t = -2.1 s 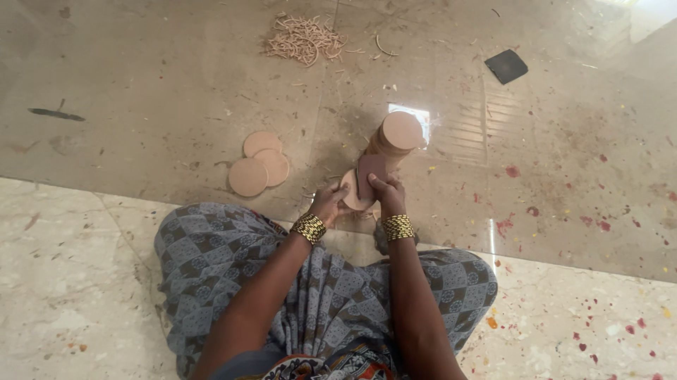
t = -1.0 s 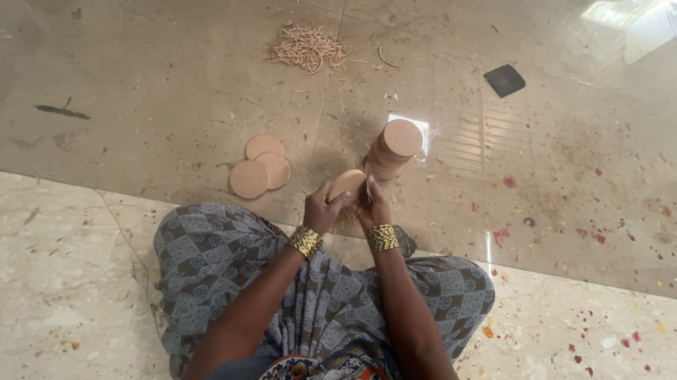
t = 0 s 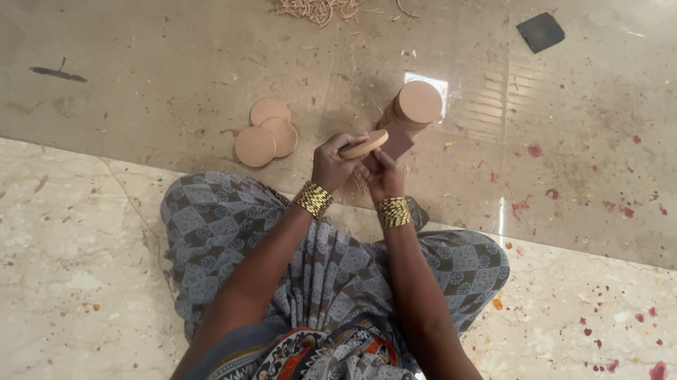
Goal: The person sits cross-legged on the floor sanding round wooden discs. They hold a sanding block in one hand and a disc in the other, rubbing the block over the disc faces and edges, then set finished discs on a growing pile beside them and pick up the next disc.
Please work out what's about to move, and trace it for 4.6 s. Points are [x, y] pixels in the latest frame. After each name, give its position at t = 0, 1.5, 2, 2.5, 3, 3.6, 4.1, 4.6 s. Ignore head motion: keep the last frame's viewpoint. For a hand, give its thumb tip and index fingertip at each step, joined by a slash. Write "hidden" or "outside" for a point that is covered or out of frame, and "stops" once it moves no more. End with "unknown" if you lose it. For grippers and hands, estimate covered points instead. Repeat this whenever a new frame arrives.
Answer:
dark maroon sanding block: [390, 147] [425, 99] [391, 138] [392, 139] [371, 140] [363, 143] [376, 140] [341, 147]
round wooden disc: [363, 145] [275, 137] stops
round wooden disc: hidden [415, 97] [388, 116] [344, 135] [353, 146] [346, 157] [349, 157] [310, 154]
round wooden disc: hidden hidden [403, 109] hidden hidden hidden [361, 140] [361, 140]
left hand: [365, 151]/[362, 138] [397, 106]/[396, 97] [378, 127]/[381, 128] [344, 139]/[338, 129] [349, 157]/[354, 143] [353, 159]/[354, 151] [360, 165]/[351, 150] [306, 140]/[300, 135]
right hand: [382, 147]/[374, 141] [419, 90]/[435, 83] [392, 137]/[400, 121] [394, 138]/[390, 132] [369, 145]/[377, 138] [360, 144]/[368, 143] [377, 141]/[375, 138] [331, 153]/[331, 149]

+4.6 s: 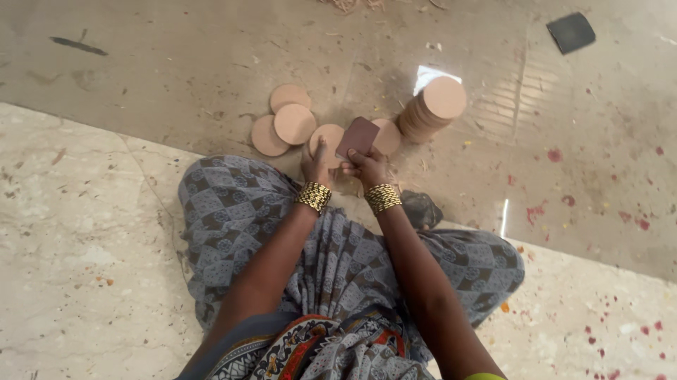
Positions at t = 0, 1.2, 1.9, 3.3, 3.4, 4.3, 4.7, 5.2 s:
dark maroon sanding block: [358, 139] [359, 144] [392, 134] [403, 136] [399, 141] [446, 96] [406, 140] [404, 143]
round wooden disc: [328, 145] [251, 148] stops
round wooden disc: [385, 136] [354, 163] [376, 150] [378, 153] [373, 149] [281, 143] stops
round wooden disc: hidden hidden hidden hidden [442, 96] [433, 98] [379, 140] [365, 155]
left hand: [323, 130]/[317, 124] [346, 134]/[369, 140] [375, 155]/[375, 138] [367, 152]/[367, 135] [360, 144]/[356, 129] [412, 110]/[413, 102] [384, 133]/[378, 126] [363, 141]/[355, 133]
right hand: [348, 144]/[347, 141] [366, 150]/[366, 143] [388, 141]/[398, 129] [405, 130]/[398, 130] [399, 133]/[392, 133] [443, 85]/[449, 80] [400, 135]/[412, 132] [398, 135]/[396, 133]

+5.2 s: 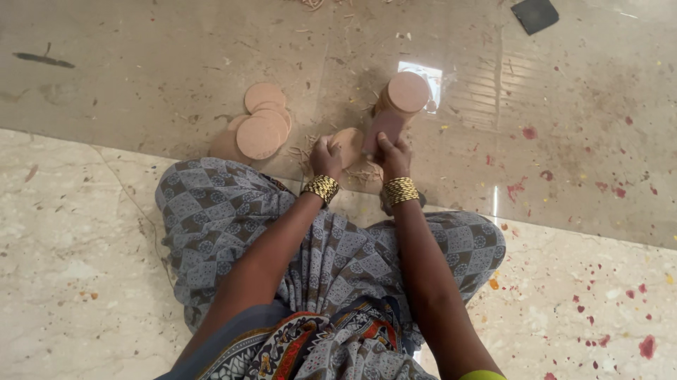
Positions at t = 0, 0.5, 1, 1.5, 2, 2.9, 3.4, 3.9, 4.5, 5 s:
dark maroon sanding block: [382, 132] [379, 129] [379, 131] [367, 138] [297, 115] [360, 123] [382, 125] [384, 134] [341, 126] [407, 84]
round wooden disc: [345, 148] [333, 129] [357, 143] [337, 138] [259, 122] [261, 130] stops
round wooden disc: hidden [331, 129] [331, 129] [331, 129] [331, 129] [343, 140] [353, 132] [356, 135] [309, 125] [307, 123]
left hand: [342, 134]/[334, 127] [330, 130]/[324, 122] [351, 150]/[346, 143] [333, 126]/[329, 123] [277, 129]/[278, 127] [342, 136]/[347, 123] [352, 139]/[346, 132] [350, 132]/[350, 128] [306, 134]/[297, 126] [369, 119]/[367, 111]
right hand: [375, 125]/[373, 124] [369, 128]/[374, 122] [380, 122]/[374, 128] [366, 133]/[360, 136] [290, 111]/[294, 111] [357, 124]/[362, 121] [383, 120]/[376, 122] [385, 124]/[375, 126] [325, 120]/[326, 117] [399, 78]/[419, 71]

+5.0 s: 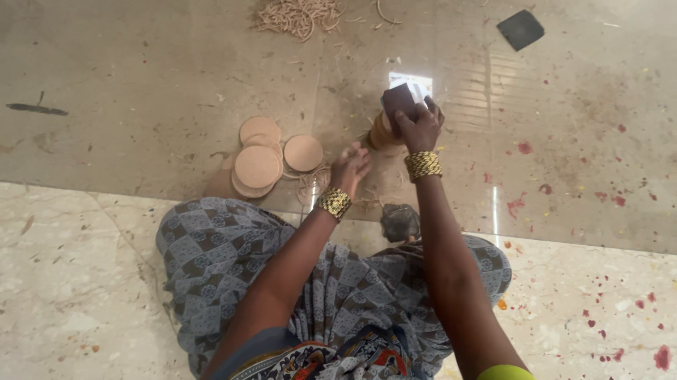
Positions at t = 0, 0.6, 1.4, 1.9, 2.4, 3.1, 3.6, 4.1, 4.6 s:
dark maroon sanding block: [400, 108] [398, 143] [372, 153] [372, 161] [333, 152] [387, 137] [373, 145] [342, 148] [338, 160]
round wooden disc: [396, 118] [361, 159] [349, 167] [343, 164] [298, 147] stops
round wooden disc: hidden [399, 120] [399, 120] [399, 120] [399, 120] [377, 135] [345, 168] [331, 166] [334, 152]
left hand: [364, 143]/[362, 135] [362, 161]/[358, 147] [354, 171]/[349, 167] [334, 162]/[333, 155] [303, 149]/[301, 156] [375, 131]/[377, 130] [330, 153]/[343, 144] [310, 135]/[336, 122] [309, 131]/[333, 124]
right hand: [391, 103]/[411, 94] [392, 142]/[391, 138] [369, 149]/[367, 146] [369, 152]/[361, 156] [326, 149]/[327, 145] [381, 136]/[390, 133] [377, 149]/[384, 131] [340, 167]/[343, 143] [332, 181]/[356, 145]

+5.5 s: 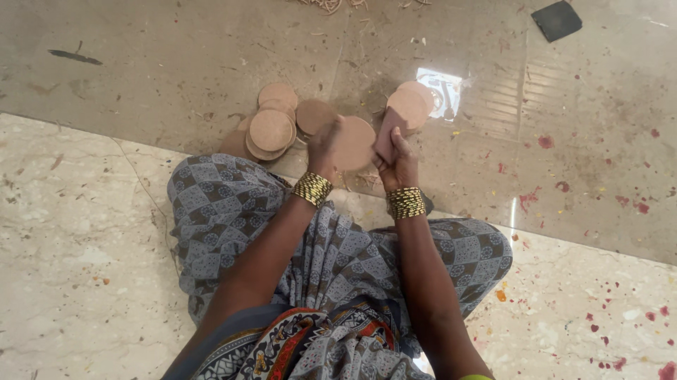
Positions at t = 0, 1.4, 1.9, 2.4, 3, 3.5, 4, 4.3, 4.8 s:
dark maroon sanding block: [390, 134] [376, 136] [390, 128] [394, 130] [394, 135] [388, 132] [394, 131] [365, 143] [341, 124]
round wooden disc: [351, 142] [346, 138] [357, 136] [352, 132] [361, 138] [358, 143] [358, 133] [340, 140] [311, 120]
left hand: [337, 119]/[343, 124] [349, 112]/[333, 103] [376, 148]/[345, 112] [359, 145]/[359, 134] [365, 147]/[362, 135] [366, 151]/[369, 133] [360, 137]/[361, 130] [340, 141]/[342, 137] [316, 132]/[318, 133]
right hand: [395, 129]/[386, 127] [375, 139]/[377, 124] [391, 129]/[385, 129] [396, 132]/[391, 128] [398, 131]/[393, 133] [391, 135]/[387, 136] [395, 133]/[393, 128] [360, 136]/[365, 129] [334, 120]/[339, 114]

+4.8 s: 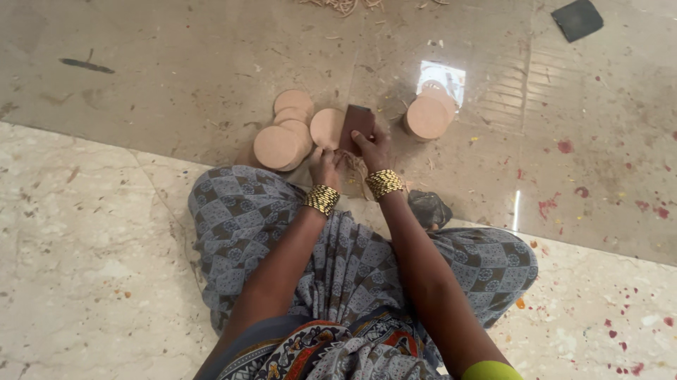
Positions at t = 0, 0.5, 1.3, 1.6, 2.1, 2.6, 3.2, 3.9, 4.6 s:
dark maroon sanding block: [357, 129] [427, 130] [418, 135] [419, 134] [415, 135] [388, 146] [402, 132] [416, 129] [388, 151]
round wooden disc: [427, 117] [424, 117] [394, 138] [390, 129] [394, 141] [372, 147] [368, 141] [384, 143] [335, 132]
left hand: [330, 137]/[332, 137] [413, 109]/[416, 111] [383, 143]/[376, 132] [376, 134]/[372, 120] [384, 142]/[381, 131] [361, 119]/[392, 123] [354, 109]/[389, 118] [378, 140]/[391, 132] [353, 144]/[356, 144]
right hand: [349, 125]/[354, 119] [423, 127]/[432, 118] [411, 139]/[421, 125] [407, 137]/[417, 127] [409, 136]/[425, 123] [387, 149]/[391, 133] [396, 136]/[416, 114] [416, 130]/[414, 129] [384, 150]/[388, 146]

